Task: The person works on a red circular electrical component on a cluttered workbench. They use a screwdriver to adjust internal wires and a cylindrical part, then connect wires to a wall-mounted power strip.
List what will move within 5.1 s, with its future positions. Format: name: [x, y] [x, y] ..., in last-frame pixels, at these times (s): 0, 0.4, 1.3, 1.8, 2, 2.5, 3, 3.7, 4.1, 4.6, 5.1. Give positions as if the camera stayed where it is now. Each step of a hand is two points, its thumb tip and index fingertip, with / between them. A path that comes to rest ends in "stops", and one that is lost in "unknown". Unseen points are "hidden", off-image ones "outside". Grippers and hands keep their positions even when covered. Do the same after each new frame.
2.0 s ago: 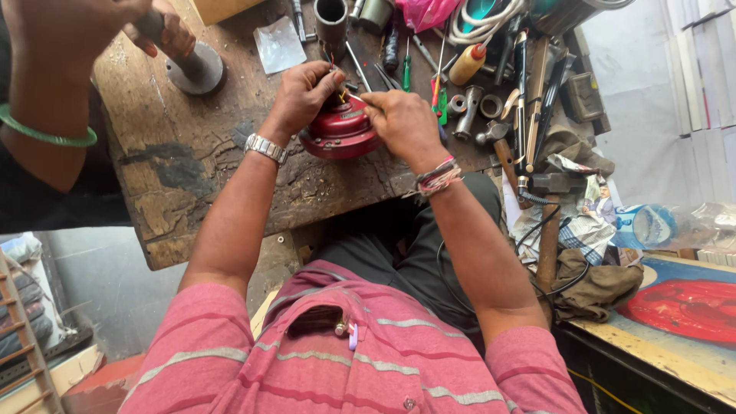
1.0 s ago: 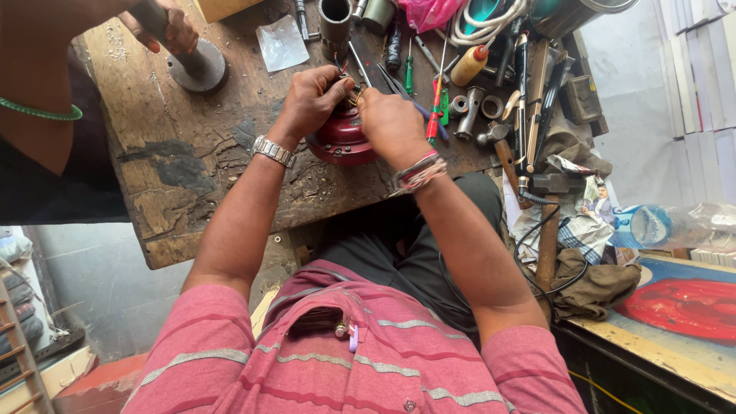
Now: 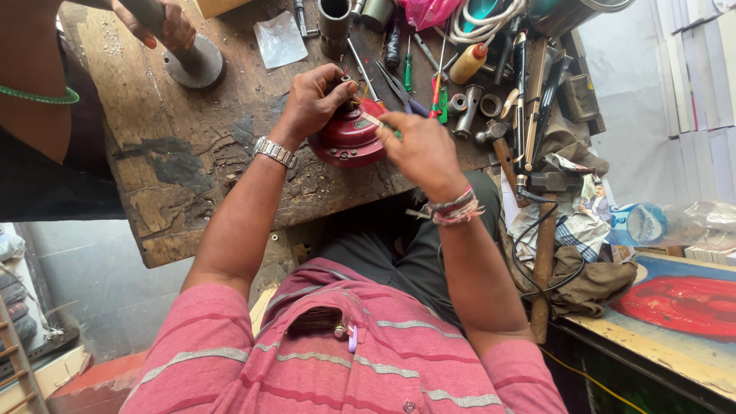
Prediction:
small green-handled screwdriver: [388, 129] [373, 115] [380, 107] [384, 103] [369, 95] [345, 100] [374, 106] [358, 101] [359, 103] [360, 104] [360, 98]
left hand: [356, 83]/[353, 86] [358, 86]/[351, 89] [355, 86]/[335, 98] [348, 82]/[342, 83] [344, 75]/[346, 79] [349, 71]/[350, 75] [352, 73]/[355, 75] [355, 73]/[355, 77] [353, 75]/[357, 79] [353, 74]/[360, 80] [354, 68]/[359, 74]
right hand: [379, 127]/[379, 116] [364, 114]/[366, 104] [357, 129]/[357, 124] [376, 112]/[384, 101] [350, 104]/[365, 88] [353, 104]/[345, 96] [370, 112]/[356, 92] [364, 104]/[365, 100] [358, 105]/[361, 104] [354, 99]/[355, 106] [364, 101]/[360, 93]

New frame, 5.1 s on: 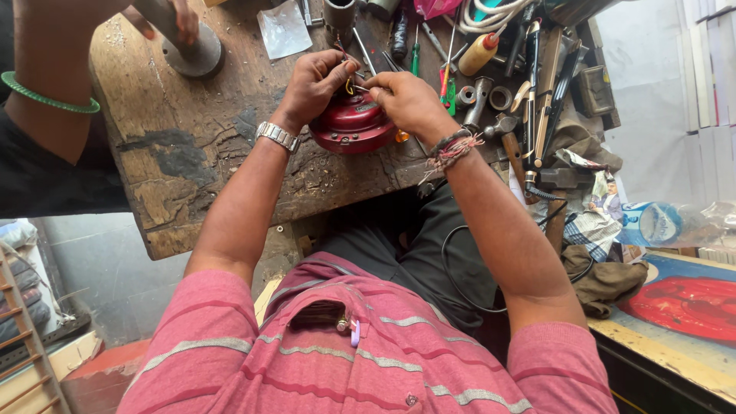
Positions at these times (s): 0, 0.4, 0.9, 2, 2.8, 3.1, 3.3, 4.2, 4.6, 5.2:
red round fan motor: [352, 122] [353, 131] [357, 153] [361, 152] [352, 142] [353, 141] [356, 134] [348, 124] [347, 129] [345, 129]
small green-handled screwdriver: [366, 90] [369, 101] [371, 141] hidden hidden hidden hidden [372, 103] [373, 106] [368, 102]
left hand: [359, 58]/[365, 64] [358, 74]/[364, 76] [362, 101]/[376, 85] [354, 93]/[388, 100] [345, 172]/[352, 143] [342, 179]/[348, 154] [344, 167]/[339, 150] [354, 60]/[353, 74] [359, 63]/[355, 76] [359, 65]/[349, 81]
right hand: [370, 93]/[366, 84] [372, 104]/[368, 98] [374, 143]/[370, 133] [380, 145]/[377, 132] [387, 153]/[369, 142] [380, 158]/[363, 151] [380, 180]/[369, 176] [372, 104]/[371, 93] [364, 104]/[366, 93] [359, 107]/[365, 105]

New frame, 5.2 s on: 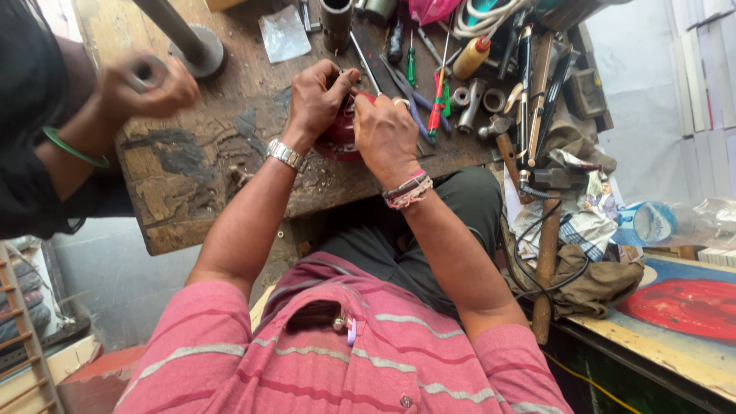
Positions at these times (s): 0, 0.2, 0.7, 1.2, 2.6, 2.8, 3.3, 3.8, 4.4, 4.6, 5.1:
red round fan motor: [343, 131] [345, 132] [348, 134] [351, 133] [361, 147] stops
small green-handled screwdriver: [366, 105] [364, 104] hidden hidden hidden hidden [364, 146] hidden hidden hidden hidden
left hand: [356, 68]/[347, 85] [356, 72]/[355, 85] [357, 90]/[359, 93] [359, 95]/[357, 99] [359, 111]/[357, 79] [366, 90]/[368, 69] [343, 86]/[380, 73] [338, 88]/[383, 75] [341, 92]/[387, 83] [345, 97]/[392, 94] [337, 112]/[342, 98]
right hand: [356, 109]/[362, 107] [361, 108]/[362, 99] [365, 127]/[367, 109] [368, 134]/[367, 115] [383, 140]/[369, 128] [376, 145]/[367, 132] [367, 160]/[358, 147] [380, 146]/[367, 134] [378, 145]/[366, 133] [384, 148]/[373, 139] [365, 164]/[366, 150]

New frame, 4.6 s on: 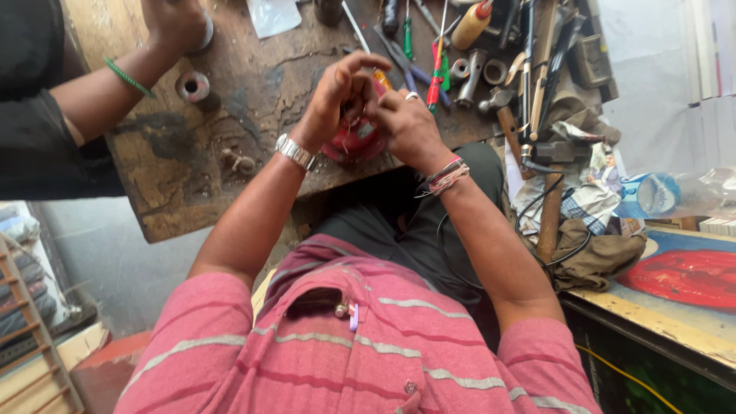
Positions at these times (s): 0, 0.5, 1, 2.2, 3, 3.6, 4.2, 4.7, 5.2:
left hand: [339, 71]/[388, 67] [331, 88]/[335, 73] [346, 125]/[341, 98] [348, 140]/[342, 129] [312, 159]/[305, 161] [309, 162]/[303, 163] [359, 137]/[349, 119] [349, 140]/[342, 126] [301, 129]/[303, 121]
right hand: [381, 125]/[369, 116] [362, 142]/[362, 128] [368, 153]/[356, 132] [383, 126]/[394, 125] [377, 127]/[384, 125] [387, 120]/[394, 118] [391, 114]/[396, 116] [383, 119]/[390, 119] [383, 118]/[390, 118]

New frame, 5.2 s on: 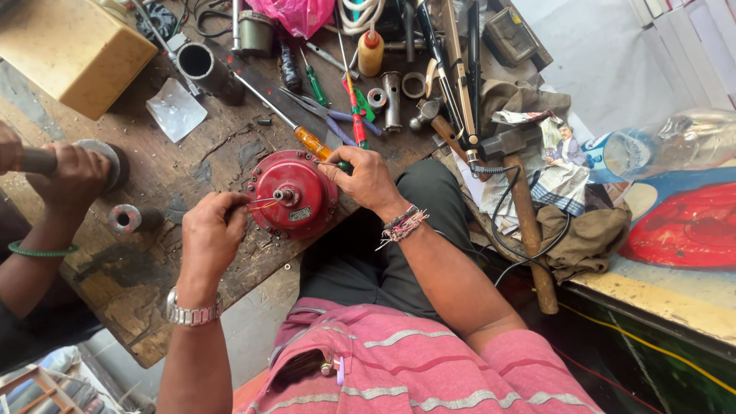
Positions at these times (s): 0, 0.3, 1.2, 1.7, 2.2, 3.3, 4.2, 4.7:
red round fan motor: [292, 195] [293, 193] [297, 184] [275, 163] [271, 163] [285, 165] [293, 150] [293, 151]
oil bottle with red cap: [370, 54] [370, 54] [370, 54] [370, 54] [370, 54] [370, 54] [347, 140] [344, 140]
left hand: [246, 208]/[245, 199] [231, 196]/[226, 193] [298, 175]/[280, 186] [277, 160]/[261, 160] [279, 152]/[245, 173] [256, 172]/[255, 178] [262, 156]/[245, 154] [260, 157]/[244, 154]
right hand: [321, 167]/[330, 163] [326, 163]/[333, 160] [334, 144]/[342, 145] [331, 152]/[339, 151] [332, 149]/[341, 148] [371, 56]/[395, 21] [343, 154]/[351, 125] [338, 154]/[345, 126]

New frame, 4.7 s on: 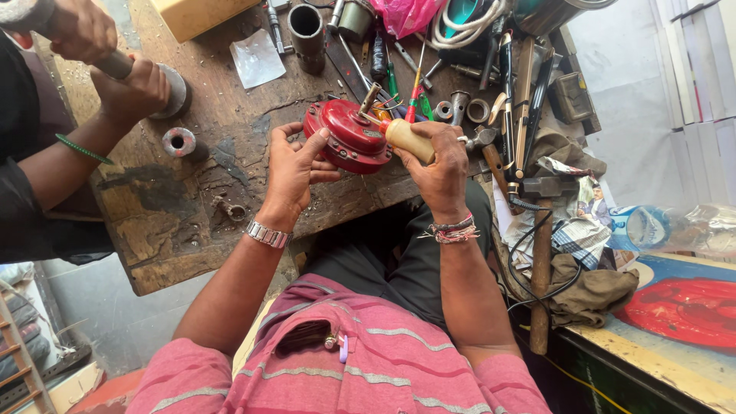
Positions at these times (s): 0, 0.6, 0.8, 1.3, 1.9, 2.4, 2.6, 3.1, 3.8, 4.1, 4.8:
red round fan motor: [348, 136] [349, 135] [344, 138] [332, 152] [341, 151] [335, 155] [344, 188] [346, 132] [337, 148] [336, 151] [339, 143]
oil bottle with red cap: [409, 139] [419, 136] [459, 122] [449, 65] stops
left hand: [322, 130]/[302, 124] [322, 129]/[303, 123] [316, 136]/[297, 125] [298, 168]/[286, 155] [348, 159]/[326, 140] [351, 139]/[313, 145] [356, 171]/[323, 170] [359, 118]/[324, 134] [347, 132]/[319, 138] [346, 136]/[318, 144] [351, 126]/[324, 137]
right hand: [396, 151]/[415, 127] [407, 147]/[430, 127] [449, 125]/[477, 117] [438, 68]/[466, 36] [398, 144]/[415, 125] [368, 133]/[359, 134] [336, 142]/[331, 131] [397, 243]/[381, 257] [510, 228]/[523, 219] [462, 193]/[470, 183] [446, 178]/[452, 175]

